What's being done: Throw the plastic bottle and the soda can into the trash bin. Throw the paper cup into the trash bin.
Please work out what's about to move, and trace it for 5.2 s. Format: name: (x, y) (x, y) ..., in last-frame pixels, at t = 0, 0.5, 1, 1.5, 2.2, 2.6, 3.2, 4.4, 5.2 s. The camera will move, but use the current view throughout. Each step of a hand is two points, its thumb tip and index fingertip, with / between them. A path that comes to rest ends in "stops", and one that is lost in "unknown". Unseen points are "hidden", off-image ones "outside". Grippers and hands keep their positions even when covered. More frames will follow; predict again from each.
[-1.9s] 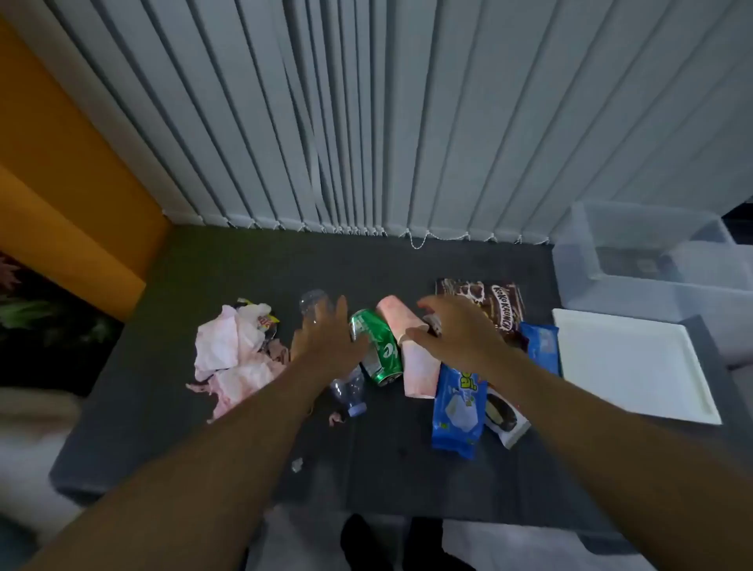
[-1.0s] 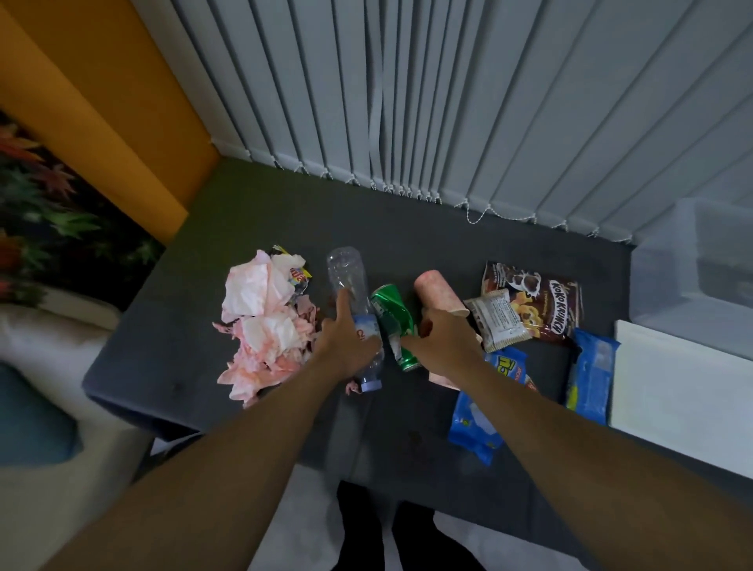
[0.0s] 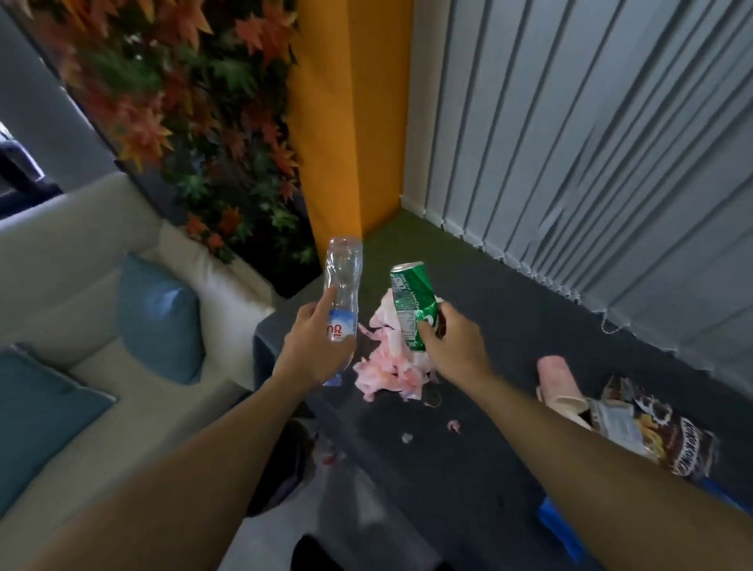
clear plastic bottle: (341, 306) (209, 380) (225, 457) (245, 468) (255, 488) stops
green soda can: (415, 305) (287, 360) (295, 437) (295, 455) (277, 459) stops
pink paper cup: (573, 419) (573, 419) (573, 419) (573, 419) (573, 419) (573, 419) (573, 419) (573, 419) (552, 433)
left hand: (351, 336)/(335, 283) (209, 405)/(191, 366) (216, 458)/(205, 438) (234, 462)/(223, 452) (214, 423)/(205, 409) (194, 372)/(181, 349) (309, 308)/(295, 278) (571, 401)/(566, 353) (563, 410)/(553, 358)
right hand: (420, 321)/(426, 317) (266, 370)/(277, 373) (263, 434)/(270, 434) (264, 447)/(270, 446) (240, 416)/(260, 398) (214, 369)/(231, 343) (347, 306)/(365, 280) (589, 431)/(593, 420) (581, 439)/(578, 436)

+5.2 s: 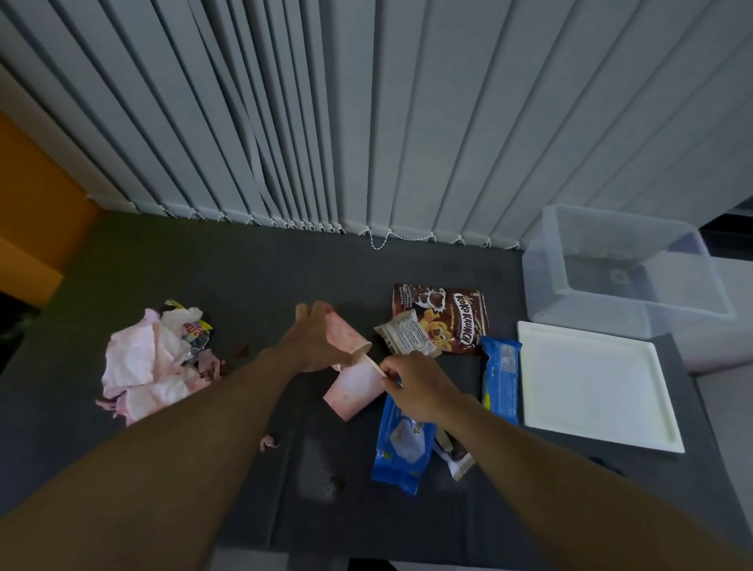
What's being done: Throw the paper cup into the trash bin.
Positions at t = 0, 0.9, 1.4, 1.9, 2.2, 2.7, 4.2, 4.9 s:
pink paper cup: (345, 337) (125, 396) outside outside outside outside outside hidden
pink paper cup: (355, 387) (190, 389) outside outside outside outside outside hidden
left hand: (355, 359)/(331, 309) (161, 397)/(93, 372) outside outside outside outside outside (108, 347)/(94, 308)
right hand: (379, 377)/(379, 374) (230, 376)/(236, 379) (23, 481)/(42, 487) outside outside outside outside (171, 344)/(203, 296)

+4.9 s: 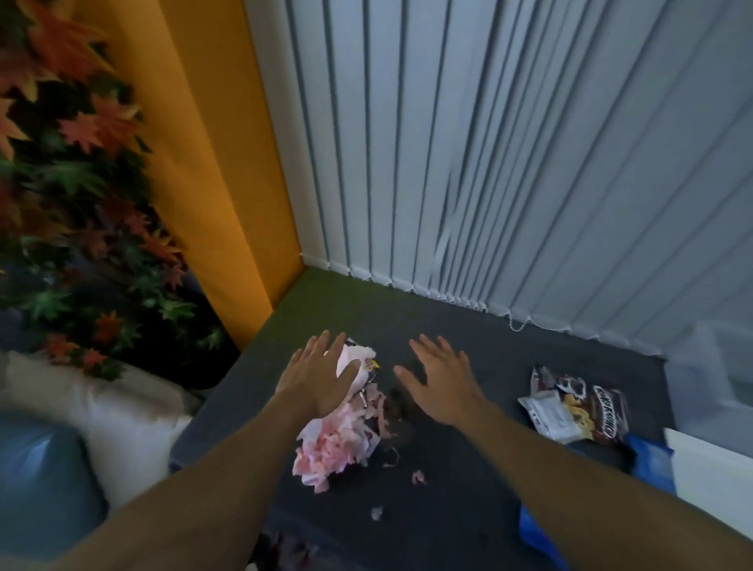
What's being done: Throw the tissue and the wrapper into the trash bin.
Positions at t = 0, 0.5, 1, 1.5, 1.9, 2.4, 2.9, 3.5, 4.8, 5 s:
blue snack pack with yellow lettering: (539, 533) (539, 533) (539, 533) (539, 533) (539, 533) (539, 533) (544, 502) (540, 496) (532, 453) (532, 453)
narrow blue snack pack: (652, 465) (652, 465) (652, 465) (652, 465) (652, 465) (652, 465) (663, 476) (660, 469) (619, 458) (619, 458)
left hand: (358, 357)/(342, 330) (444, 339)/(434, 310) (494, 351)/(492, 317) (544, 391)/(544, 353) (600, 413)/(590, 371) (602, 474)/(578, 421) (566, 494)/(564, 439) (558, 491)/(558, 437) (335, 477)/(347, 402) (316, 449)/(338, 414)
right hand: (399, 365)/(412, 336) (484, 355)/(500, 333) (543, 383)/(572, 370) (604, 434)/(638, 423) (655, 450)/(676, 435) (634, 474)/(659, 446) (635, 499)/(639, 455) (634, 496)/(633, 456) (406, 396)/(420, 368) (382, 395)/(395, 366)

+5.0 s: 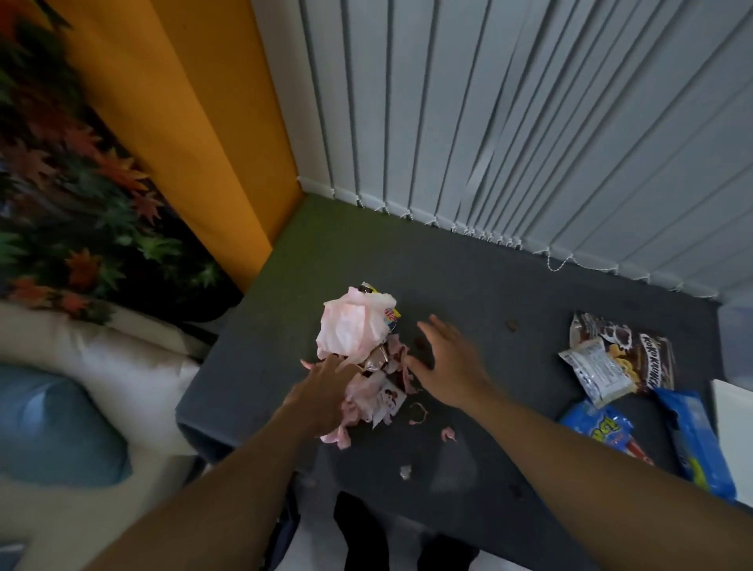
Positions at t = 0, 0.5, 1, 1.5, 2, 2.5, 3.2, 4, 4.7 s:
crumpled pink tissue: (356, 400) (312, 384) (303, 386) (303, 384) (321, 362) (344, 348) (350, 356) (313, 348) (206, 466)
pink tissue with yellow wrapper: (356, 323) (346, 318) (347, 320) (343, 324) (390, 309) (429, 330) (430, 332) (403, 302) (291, 357)
left hand: (336, 411)/(358, 371) (306, 385)/(311, 356) (307, 400)/(310, 356) (308, 390)/(305, 349) (320, 379)/(319, 336) (375, 395)/(354, 315) (351, 366)/(357, 352) (310, 332)/(318, 317) (191, 445)/(190, 424)
right hand: (409, 353)/(421, 319) (339, 339)/(356, 284) (347, 335)/(352, 303) (352, 336)/(354, 311) (399, 302)/(396, 292) (443, 325)/(441, 317) (443, 328)/(445, 319) (416, 301)/(414, 287) (303, 352)/(296, 338)

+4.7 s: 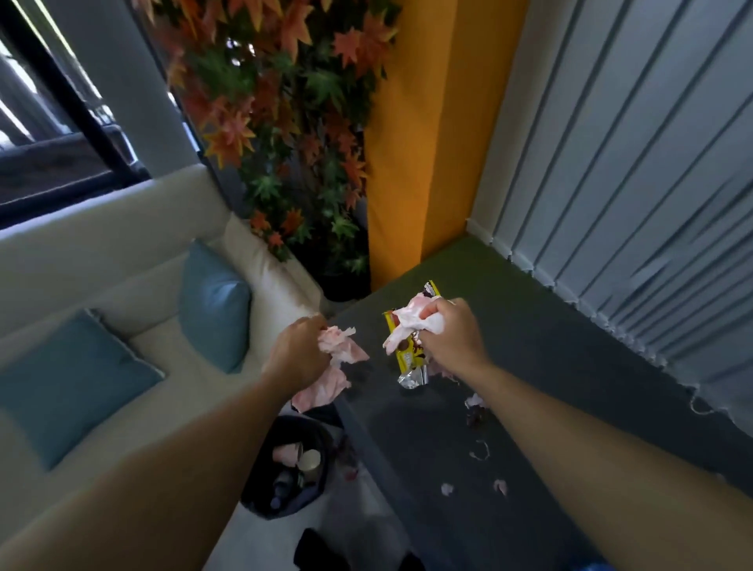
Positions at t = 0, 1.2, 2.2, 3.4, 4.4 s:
crumpled pink tissue: (329, 365) (242, 428) (269, 441) (253, 451) (253, 451)
pink tissue with yellow wrapper: (413, 331) (280, 408) (289, 454) stops
torn strip of pink tissue: hidden (367, 416) (367, 416) (367, 416) (265, 437)
left hand: (323, 349)/(328, 337) (232, 419)/(235, 413) (270, 444)/(259, 432) (238, 414)/(224, 395) (211, 427)/(194, 409)
right hand: (422, 333)/(423, 320) (285, 412)/(281, 401) (293, 455)/(292, 444) (303, 435)/(301, 414) (264, 426)/(255, 412)

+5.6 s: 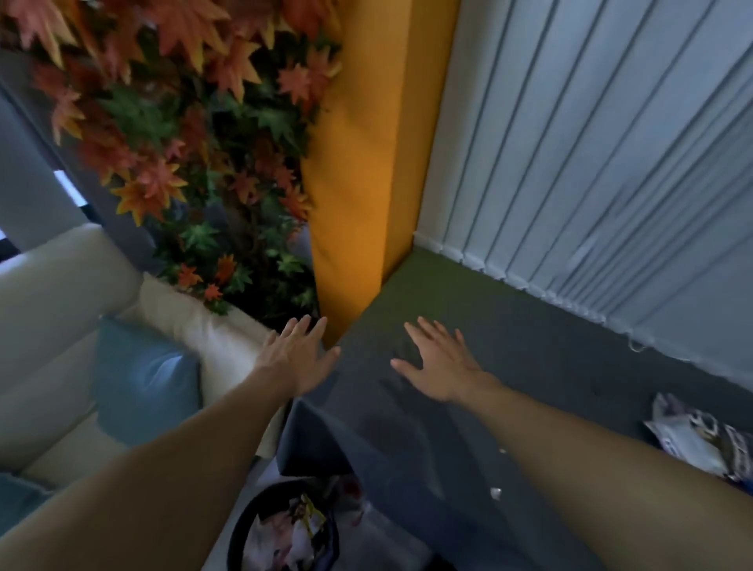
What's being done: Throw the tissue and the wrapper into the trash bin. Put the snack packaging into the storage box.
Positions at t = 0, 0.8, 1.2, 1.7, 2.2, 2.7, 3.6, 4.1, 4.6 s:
blue snack pack with yellow lettering: hidden (668, 519) (668, 519) (668, 519) (668, 519) (670, 520) outside outside outside
left hand: (341, 345)/(323, 311) (545, 336)/(528, 302) (629, 349)/(617, 314) (716, 412)/(712, 373) outside/(734, 422) (707, 534)/(687, 474) outside outside outside
right hand: (393, 356)/(408, 318) (602, 359)/(616, 329) (686, 393)/(716, 372) outside outside outside outside outside outside

